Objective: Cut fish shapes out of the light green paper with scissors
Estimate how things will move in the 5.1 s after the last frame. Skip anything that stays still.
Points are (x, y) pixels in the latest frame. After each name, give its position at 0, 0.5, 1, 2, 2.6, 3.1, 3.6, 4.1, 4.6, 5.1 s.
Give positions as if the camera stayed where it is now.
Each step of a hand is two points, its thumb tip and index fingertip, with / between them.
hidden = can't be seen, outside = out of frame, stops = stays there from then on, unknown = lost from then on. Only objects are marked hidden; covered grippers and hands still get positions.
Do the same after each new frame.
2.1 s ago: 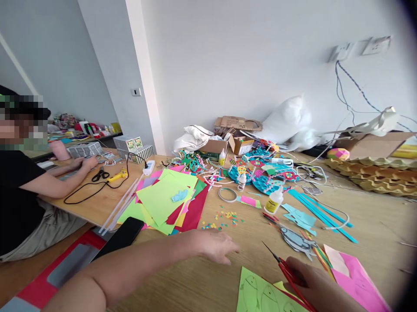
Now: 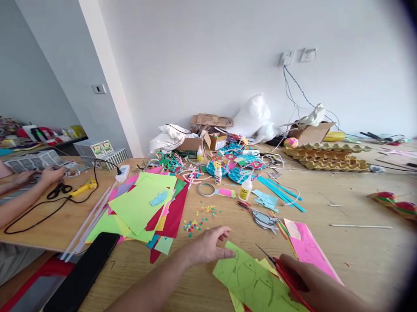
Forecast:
red-handled scissors: (284, 272) (264, 229) (260, 208) (251, 194) (229, 231) (227, 223) (227, 220) (227, 220) (230, 219) (232, 219)
light green paper with several fish outlines: (255, 281) (225, 225) (207, 229) (195, 178) (187, 171) (179, 163) (191, 168) (193, 167) (197, 166) (203, 170)
left hand: (238, 262)/(234, 236) (220, 214)/(225, 204) (227, 219)/(232, 210) (219, 198)/(219, 196) unknown
right hand: (290, 280)/(284, 284) (251, 242)/(263, 242) (246, 216)/(250, 209) (233, 192)/(239, 194) (220, 228)/(223, 245) (218, 216)/(221, 234) (218, 215)/(222, 233) (219, 218)/(224, 236) (223, 215)/(225, 234) (225, 216)/(229, 237)

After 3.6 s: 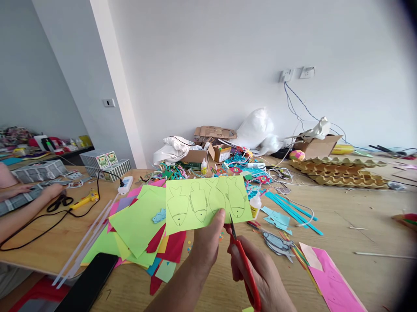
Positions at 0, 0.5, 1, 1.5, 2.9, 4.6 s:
red-handled scissors: (238, 248) (238, 247) (243, 247) (244, 248) (251, 247) (270, 254)
light green paper with several fish outlines: (208, 203) (208, 204) (213, 206) (215, 208) (222, 211) (214, 205)
left hand: (221, 209)/(221, 205) (222, 210)/(224, 210) (227, 212)/(226, 209) (229, 213)/(228, 206) (239, 219)/(240, 212) (234, 216)/(230, 219)
right hand: (228, 242)/(233, 264) (230, 245)/(236, 267) (235, 243)/(237, 265) (236, 243)/(241, 269) (242, 242)/(245, 267) (274, 255)/(278, 297)

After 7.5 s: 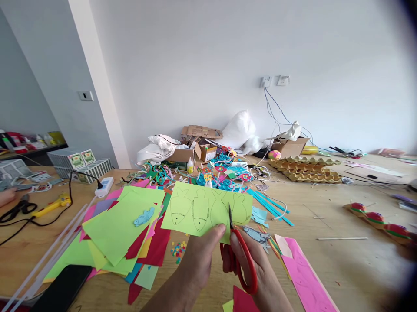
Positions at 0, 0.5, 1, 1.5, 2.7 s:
red-handled scissors: (237, 243) (238, 242) (241, 242) (245, 244) (241, 266)
light green paper with several fish outlines: (207, 211) (206, 212) (211, 215) (215, 218) (213, 246)
left hand: (228, 225)/(230, 244) (229, 225)/(232, 247) (231, 229)/(234, 247) (234, 233)/(235, 258) (238, 259)/(235, 288)
right hand: (230, 231)/(231, 262) (231, 230)/(231, 262) (233, 230)/(233, 264) (235, 234)/(237, 268) (238, 252)/(230, 277)

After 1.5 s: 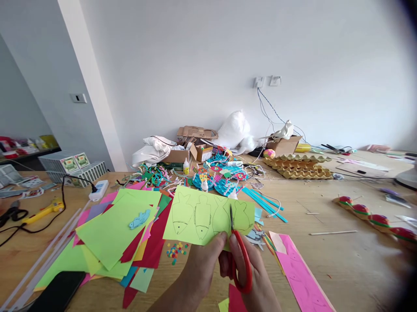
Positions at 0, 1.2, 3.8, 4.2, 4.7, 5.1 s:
red-handled scissors: (237, 242) (235, 264) (259, 203) (246, 205) (233, 220) (223, 232)
light green paper with several fish outlines: (208, 218) (207, 245) (216, 201) (202, 208) (183, 198) (187, 201)
left hand: (227, 231)/(228, 256) (231, 257)/(229, 285) unknown
right hand: (227, 232)/(229, 266) (231, 250)/(224, 275) (235, 207)/(241, 201) (228, 208)/(232, 205) unknown

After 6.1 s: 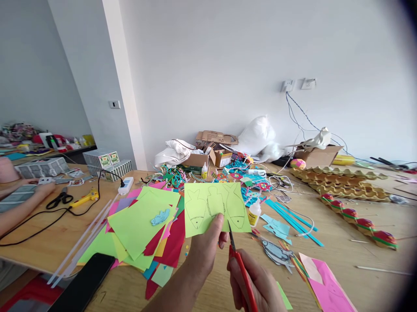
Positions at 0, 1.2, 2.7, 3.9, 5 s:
red-handled scissors: (237, 257) (238, 256) (245, 259) (239, 252) (245, 255)
light green paper with several fish outlines: (216, 208) (219, 208) (217, 208) (221, 211) (225, 216)
left hand: (222, 214)/(222, 226) (228, 215)/(223, 238) (225, 215)/(224, 223) (227, 218)/(226, 209) (234, 222)/(236, 214)
right hand: (228, 254)/(231, 281) (233, 249)/(228, 270) (245, 255)/(242, 285) (234, 248)/(232, 278) (240, 246)/(242, 289)

